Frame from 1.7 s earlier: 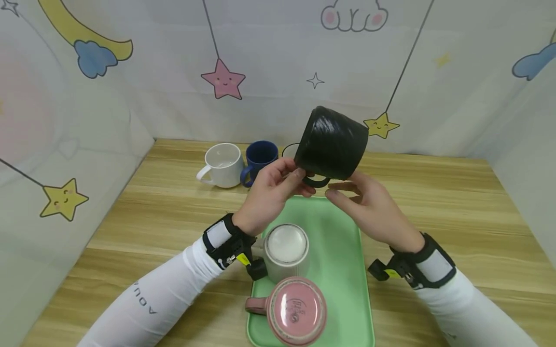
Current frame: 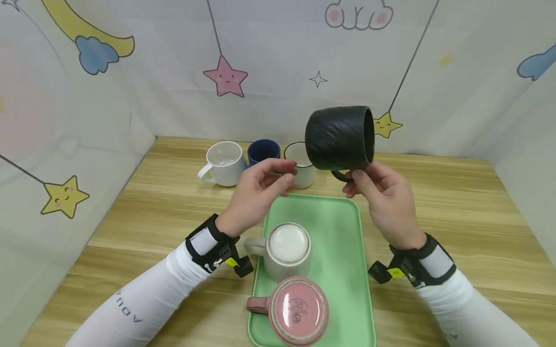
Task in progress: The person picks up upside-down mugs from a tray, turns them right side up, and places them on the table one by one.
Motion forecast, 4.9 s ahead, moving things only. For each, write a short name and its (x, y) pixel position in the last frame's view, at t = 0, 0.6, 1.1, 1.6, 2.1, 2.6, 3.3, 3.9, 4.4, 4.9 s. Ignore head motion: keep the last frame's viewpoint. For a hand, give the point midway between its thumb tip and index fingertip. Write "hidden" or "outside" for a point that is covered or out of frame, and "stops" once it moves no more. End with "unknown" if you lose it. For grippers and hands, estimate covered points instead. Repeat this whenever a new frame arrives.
black mug: (340, 139) (346, 142) (349, 146) (355, 152) (355, 157) (353, 158) (351, 161) (342, 164) stops
left hand: (287, 172) (272, 177) (263, 181) (257, 185) (256, 189) (252, 190) (248, 196) (246, 201) stops
right hand: (344, 170) (352, 170) (354, 172) (361, 177) (360, 180) (359, 181) (356, 182) (350, 179) stops

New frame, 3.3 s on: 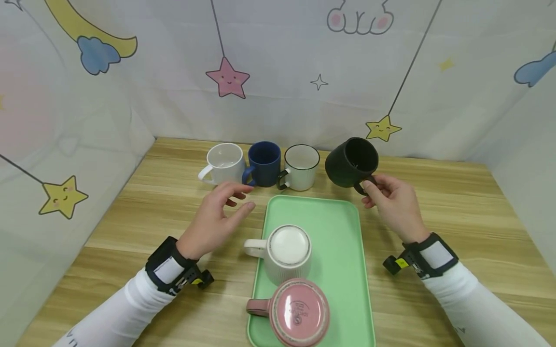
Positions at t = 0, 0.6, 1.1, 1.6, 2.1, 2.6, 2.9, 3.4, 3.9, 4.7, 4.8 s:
black mug: (352, 163) (343, 165) (340, 166) (340, 167) (339, 169) (339, 170) (338, 171) (339, 171) (345, 172) stops
left hand: (250, 197) (247, 202) (246, 203) (243, 203) (237, 205) (235, 208) (235, 209) (237, 212) (245, 215) (261, 245) (261, 247)

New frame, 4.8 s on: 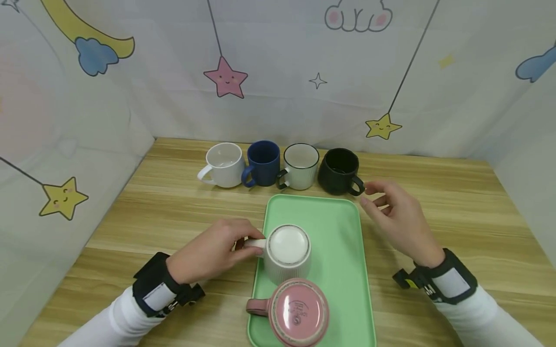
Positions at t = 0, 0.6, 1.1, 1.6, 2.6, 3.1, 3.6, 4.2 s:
tall white ribbed mug: (287, 253) (287, 249) (292, 229) (302, 198) (320, 177) (307, 174) (306, 171) (313, 175)
left hand: (260, 247) (260, 243) (260, 227) (263, 206) (284, 196) (289, 196) (290, 202) (277, 207)
right hand: (356, 193) (352, 198) (348, 202) (334, 208) (297, 210) (304, 205) (311, 205) (320, 207)

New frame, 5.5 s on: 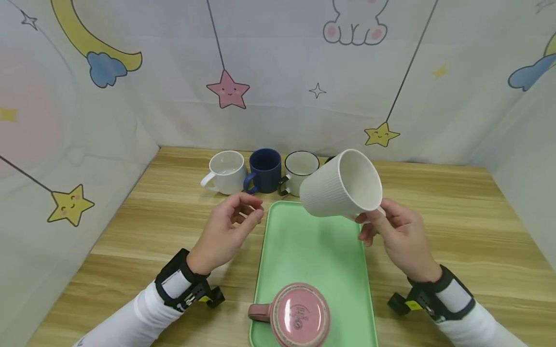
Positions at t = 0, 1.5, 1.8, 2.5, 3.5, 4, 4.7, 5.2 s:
tall white ribbed mug: (341, 184) (376, 179) (386, 176) (402, 169) (398, 169) (391, 171) stops
left hand: (258, 207) (247, 201) (245, 200) (241, 201) (241, 207) (242, 209) stops
right hand: (357, 208) (394, 202) (406, 198) (426, 186) (414, 181) (407, 182) (404, 184) (401, 187)

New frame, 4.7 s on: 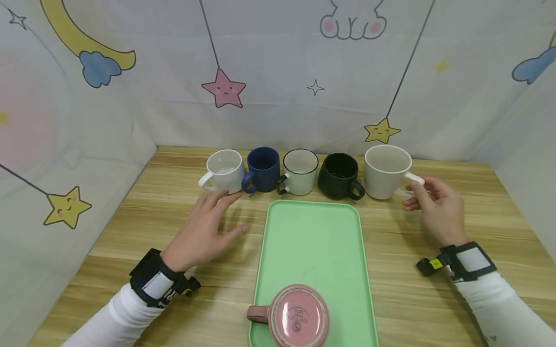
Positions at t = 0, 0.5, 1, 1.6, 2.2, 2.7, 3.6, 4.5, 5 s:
pink ghost-patterned mug: (298, 316) (298, 316) (298, 316) (298, 316) (298, 316) (298, 316) (300, 317) (298, 304) (299, 261)
left hand: (240, 209) (242, 211) (244, 212) (246, 217) (258, 256) (261, 301) (262, 317) (265, 305) (264, 268)
right hand: (404, 181) (402, 185) (405, 184) (409, 175) (383, 204) (372, 236) (363, 247) (359, 247) (354, 247)

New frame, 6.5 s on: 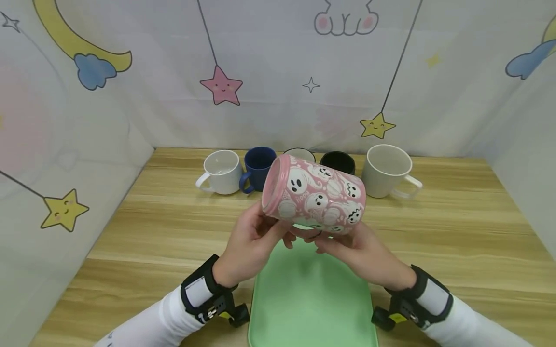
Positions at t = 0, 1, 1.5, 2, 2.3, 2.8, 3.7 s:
pink ghost-patterned mug: (314, 196) (299, 203) (306, 198) (325, 190) (338, 185) (359, 179) (417, 160)
left hand: (288, 214) (288, 214) (281, 212) (261, 207) (254, 208) (239, 201) (229, 203)
right hand: (309, 227) (313, 218) (329, 214) (351, 209) (364, 206) (389, 198) (449, 178)

